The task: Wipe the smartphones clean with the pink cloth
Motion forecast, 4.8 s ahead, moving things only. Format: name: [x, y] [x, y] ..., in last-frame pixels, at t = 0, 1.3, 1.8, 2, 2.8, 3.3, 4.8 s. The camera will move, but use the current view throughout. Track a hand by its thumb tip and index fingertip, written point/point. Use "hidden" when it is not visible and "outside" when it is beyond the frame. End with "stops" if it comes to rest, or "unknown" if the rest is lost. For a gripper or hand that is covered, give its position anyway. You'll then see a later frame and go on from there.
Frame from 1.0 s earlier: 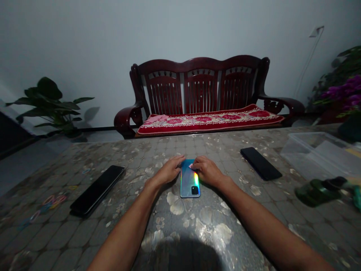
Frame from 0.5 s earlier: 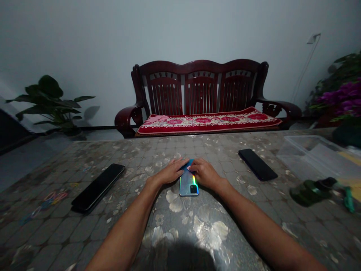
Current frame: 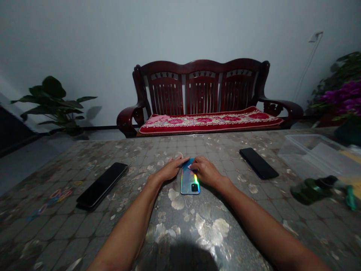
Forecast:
small pink cloth: [191, 166] [184, 180] [183, 186] [185, 189] [191, 188] [196, 180] [198, 177]
left hand: [179, 168]/[189, 159] [177, 169]/[188, 158] [177, 169]/[188, 158] [177, 169]/[188, 158] [179, 168]/[188, 158] [191, 169]/[195, 163] [195, 166]/[190, 156]
right hand: [194, 170]/[189, 171] [188, 181]/[182, 186] [187, 184]/[181, 191] [189, 185]/[184, 193] [193, 183]/[190, 190] [201, 181]/[195, 185] [204, 182]/[199, 185]

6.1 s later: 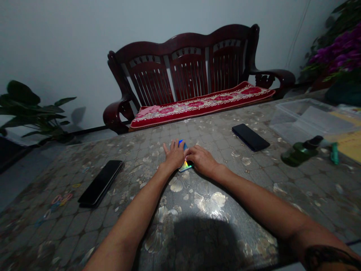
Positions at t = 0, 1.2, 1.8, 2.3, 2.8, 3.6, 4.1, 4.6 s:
blue smartphone with iridescent back: [183, 156] [182, 153] [183, 151] [184, 151] [177, 153] [176, 153] [179, 152] [173, 152]
small pink cloth: [187, 158] [191, 156] [191, 160] [195, 154] [186, 146] [180, 145] [189, 149] [183, 148]
left hand: [186, 149]/[184, 142] [185, 155]/[182, 149] [193, 170]/[185, 147] [184, 167]/[184, 146] [172, 161]/[181, 149] [171, 160]/[180, 149] [171, 162]/[180, 150] [171, 163]/[170, 142]
right hand: [191, 160]/[185, 163] [195, 158]/[188, 158] [191, 161]/[187, 156] [194, 157]/[189, 151] [190, 150]/[182, 147] [185, 151]/[177, 146] [189, 151]/[183, 146] [184, 150]/[176, 144]

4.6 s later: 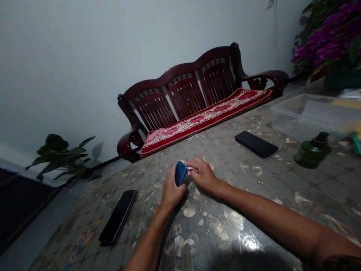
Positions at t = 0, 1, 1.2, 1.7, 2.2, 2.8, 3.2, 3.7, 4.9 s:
blue smartphone with iridescent back: [180, 173] [180, 166] [180, 169] stops
small pink cloth: [189, 168] [177, 164] [179, 157] [180, 159] [186, 158] [186, 162] [186, 161] stops
left hand: [181, 185]/[176, 163] [186, 171]/[184, 155] [186, 172]/[184, 155] [185, 173]/[186, 155] [183, 175]/[186, 156] stops
right hand: [191, 170]/[181, 165] [189, 166]/[175, 168] [192, 161]/[178, 161] [191, 162]/[179, 164] [194, 156]/[187, 162] [192, 160]/[187, 166] stops

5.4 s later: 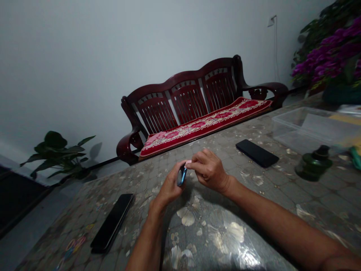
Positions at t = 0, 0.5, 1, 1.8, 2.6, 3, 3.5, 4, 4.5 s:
blue smartphone with iridescent back: [182, 175] [181, 175] [180, 176] [182, 176] [170, 179] [180, 181] stops
small pink cloth: [188, 163] [187, 164] [186, 166] [186, 165] [176, 187] [179, 183] [177, 182] [177, 190] [174, 174]
left hand: [184, 181]/[189, 162] [185, 181]/[188, 162] [185, 182]/[188, 163] [187, 183]/[189, 163] [163, 165]/[174, 154] [163, 166]/[181, 160] [162, 169]/[181, 161] [162, 170]/[180, 160] [165, 170]/[183, 164]
right hand: [193, 165]/[186, 168] [193, 168]/[185, 169] [192, 170]/[184, 172] [193, 169]/[184, 170] [182, 192]/[176, 191] [182, 187]/[178, 185] [182, 186]/[176, 184] [185, 192]/[176, 193] [181, 179]/[173, 177]

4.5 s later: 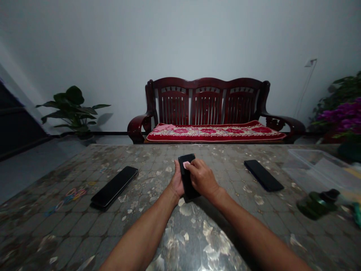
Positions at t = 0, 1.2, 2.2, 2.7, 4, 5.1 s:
blue smartphone with iridescent back: [190, 176] [186, 173] [187, 183] [187, 189] [191, 191] [199, 194]
small pink cloth: [187, 165] [190, 180] [180, 190] [188, 177] [195, 181] [206, 174]
left hand: [177, 159]/[195, 159] [178, 155]/[182, 152] [187, 153]/[189, 165] [194, 157]/[194, 169] [189, 160]/[187, 160] [200, 162]/[198, 160]
right hand: [191, 171]/[185, 167] [196, 182]/[188, 181] [190, 191]/[180, 190] [192, 184]/[185, 177] [197, 181]/[192, 184] [206, 178]/[202, 175]

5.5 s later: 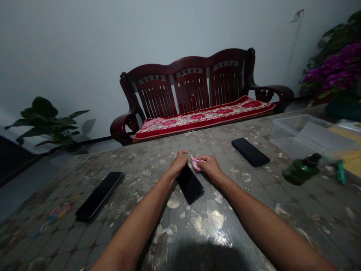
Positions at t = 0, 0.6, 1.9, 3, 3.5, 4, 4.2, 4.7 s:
small pink cloth: [196, 163] [193, 166] [190, 161] [186, 159] [184, 160] [183, 160] [182, 164] [185, 162]
left hand: [189, 161]/[187, 154] [188, 160]/[188, 155] [186, 152]/[191, 150] [166, 170]/[178, 163] stops
right hand: [197, 166]/[192, 162] [196, 168]/[188, 165] [195, 162]/[187, 161] [188, 161]/[184, 162] [187, 162]/[182, 162] [186, 162]/[180, 163] [185, 165]/[180, 167] [187, 163]/[183, 165]

